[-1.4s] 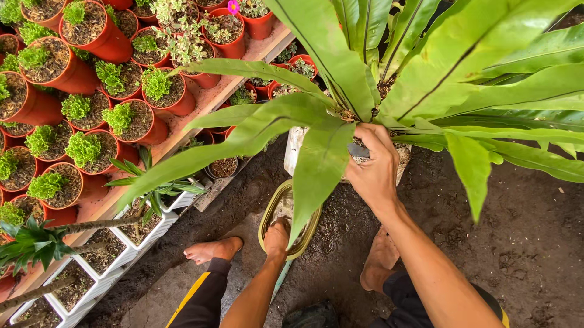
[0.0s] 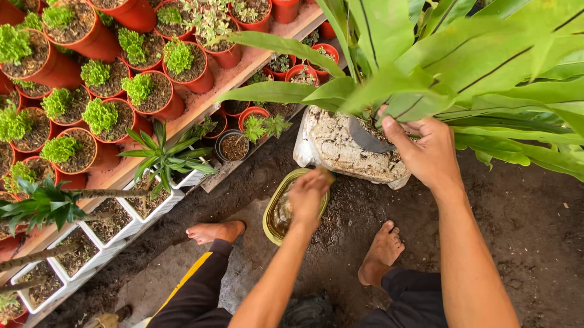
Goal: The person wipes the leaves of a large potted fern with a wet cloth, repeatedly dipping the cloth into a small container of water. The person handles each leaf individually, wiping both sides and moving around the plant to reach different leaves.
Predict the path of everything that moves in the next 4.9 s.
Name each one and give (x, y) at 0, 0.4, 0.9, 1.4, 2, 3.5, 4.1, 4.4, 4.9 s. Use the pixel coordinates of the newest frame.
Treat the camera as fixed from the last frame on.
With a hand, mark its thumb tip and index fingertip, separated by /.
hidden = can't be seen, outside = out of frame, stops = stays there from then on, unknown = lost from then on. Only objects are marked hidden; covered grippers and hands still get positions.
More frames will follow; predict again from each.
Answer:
small tan cloth: (324, 174) (347, 157) (389, 126) (401, 120) (470, 124) (478, 58) (443, 85) (409, 120) hidden
large potted fern: (392, 82) (390, 79) (402, 75) (415, 83) (443, 69) (466, 53) (460, 54) (463, 54) (459, 52)
left hand: (323, 180)/(321, 174) (386, 128)/(380, 119) (398, 127)/(391, 118) (414, 123)/(399, 105) (435, 144)/(460, 129) (454, 100)/(478, 84) (423, 117)/(444, 100) (391, 134)/(407, 125) (304, 205)/(299, 204)
right hand: (387, 123)/(387, 115) (388, 127)/(389, 115) (400, 127)/(397, 109) (431, 124)/(421, 105) (460, 121)/(433, 95) (520, 52)/(466, 39) (531, 36)/(479, 20) (537, 34)/(486, 18) (540, 35)/(488, 21)

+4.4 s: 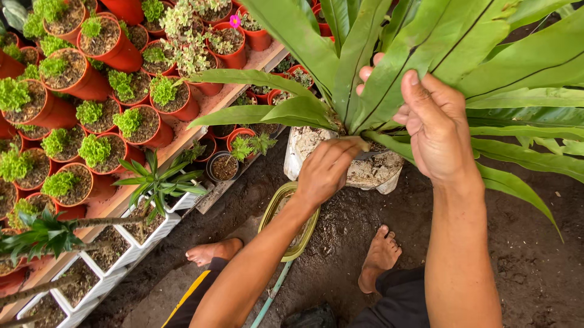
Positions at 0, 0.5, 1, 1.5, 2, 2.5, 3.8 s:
small tan cloth: (356, 142) hidden hidden hidden hidden (384, 119) (414, 130)
large potted fern: (365, 91) (361, 90) (366, 97) (368, 92) (366, 91) (372, 94) (400, 103)
left hand: (343, 156)/(353, 147) (290, 224)/(286, 222) (291, 211)/(288, 208) (368, 133)/(363, 130) (379, 134)/(373, 122) (393, 132)/(379, 114) (393, 155)/(406, 143)
right hand: (411, 75)/(381, 60) (414, 75)/(382, 63) (428, 105)/(393, 89) (436, 110)/(401, 97) (440, 108)/(409, 94) (436, 112)/(401, 90) (480, 105)/(428, 87)

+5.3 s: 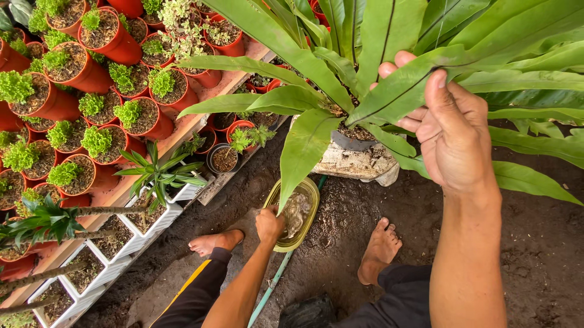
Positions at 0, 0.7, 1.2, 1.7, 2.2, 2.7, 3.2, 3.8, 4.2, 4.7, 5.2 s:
small tan cloth: hidden (356, 125) (353, 125) (373, 110) (356, 116) (354, 123) (360, 124) (425, 77) (397, 98) (376, 137) (368, 130)
large potted fern: (365, 91) (363, 86) (363, 83) (360, 84) (363, 83) (365, 87) (366, 87) (367, 82) (372, 82) (365, 85) (351, 86)
left hand: (282, 209)/(279, 205) (355, 133)/(347, 126) (355, 131)/(351, 127) (384, 124)/(373, 117) (364, 122)/(358, 115) (355, 127)/(351, 120) (363, 134)/(359, 125) (416, 108)/(419, 95) (386, 123)/(394, 113) (358, 153)/(373, 142) (283, 219)/(284, 220)
right hand: (440, 77)/(400, 59) (429, 80)/(391, 61) (435, 76)/(396, 57) (440, 74)/(402, 52) (448, 76)/(409, 52) (454, 81)/(410, 64) (458, 78)/(412, 64) (458, 79)/(418, 62) (464, 77)/(420, 56) (472, 72)/(426, 50) (462, 68)/(415, 57)

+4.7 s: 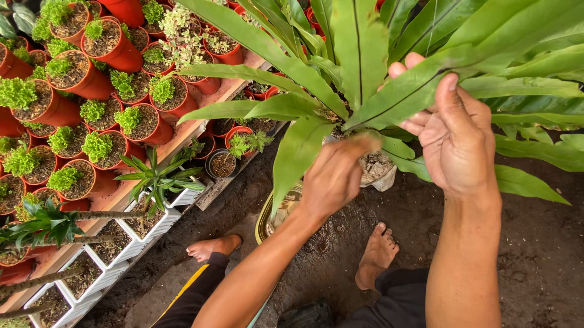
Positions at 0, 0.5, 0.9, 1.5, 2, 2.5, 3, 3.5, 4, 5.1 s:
small tan cloth: (369, 142) (362, 136) (357, 133) (352, 128) (360, 123) (371, 115) (386, 105) (357, 126) hidden (373, 138)
large potted fern: (356, 93) (343, 94) (347, 92) (354, 91) (354, 90) (356, 90) (359, 89) (361, 92) (361, 92) (351, 113)
left hand: (352, 158)/(365, 147) (281, 225)/(282, 226) (292, 202)/(286, 202) (352, 139)/(347, 127) (357, 129)/(354, 117) (354, 131)/(347, 123) (395, 116)/(384, 100) (362, 131)/(357, 122) (415, 129)/(416, 107) (384, 155)/(367, 129)
right hand: (455, 81)/(413, 61) (445, 78)/(403, 67) (445, 77)/(404, 59) (442, 87)/(401, 66) (445, 85)/(403, 67) (449, 85)/(405, 66) (449, 83)/(410, 61) (436, 100)/(395, 77) (439, 112)/(406, 83) (429, 134)/(415, 109)

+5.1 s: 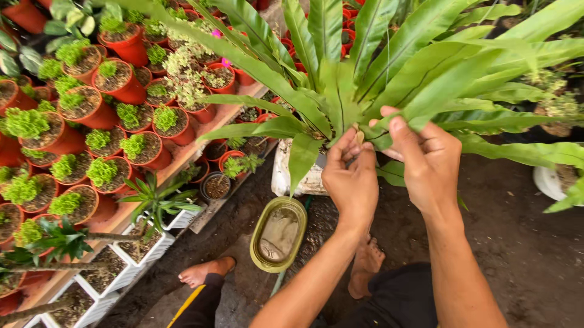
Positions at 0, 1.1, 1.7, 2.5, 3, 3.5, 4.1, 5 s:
small tan cloth: (360, 137) (410, 149) (363, 139) hidden hidden (367, 128) (362, 129) (413, 127)
large potted fern: (347, 114) (325, 115) (326, 117) (292, 120) (304, 109) (307, 110) (307, 111) (318, 115)
left hand: (369, 147)/(355, 131) (392, 167)/(391, 147) (368, 157)/(342, 134) (268, 245)/(270, 242) (277, 218)/(277, 215) (376, 153)/(367, 128) (365, 147)/(357, 128) (416, 149)/(373, 116)
right hand: (397, 121)/(386, 110) (435, 127)/(406, 121) (431, 139)/(405, 127) (411, 140)/(394, 160) (414, 135)/(388, 131) (399, 146)/(385, 123) (407, 138)/(390, 126) (460, 127)/(425, 127)

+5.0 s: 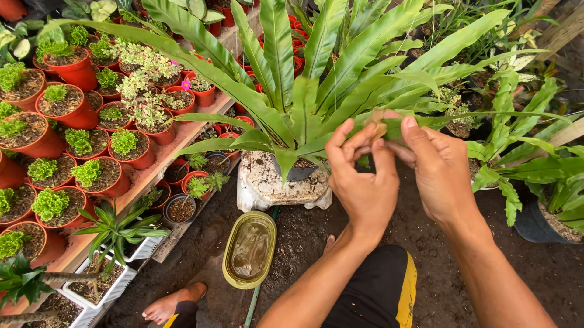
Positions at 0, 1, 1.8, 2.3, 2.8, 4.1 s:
small tan cloth: (378, 126) (419, 157) (318, 171) (293, 175) hidden (341, 117)
large potted fern: (306, 123) (314, 124) (292, 119) (284, 115) (282, 116) (286, 122)
left hand: (381, 141)/(350, 120) (402, 169)/(371, 138) (332, 220)/(325, 205) (293, 183)/(292, 180) (295, 152)/(293, 149) (347, 126)/(336, 109)
right hand: (408, 123)/(384, 127) (430, 120)/(397, 124) (336, 187)/(324, 178) (286, 137)/(298, 122) (308, 125)/(311, 129) (349, 115)/(343, 103)

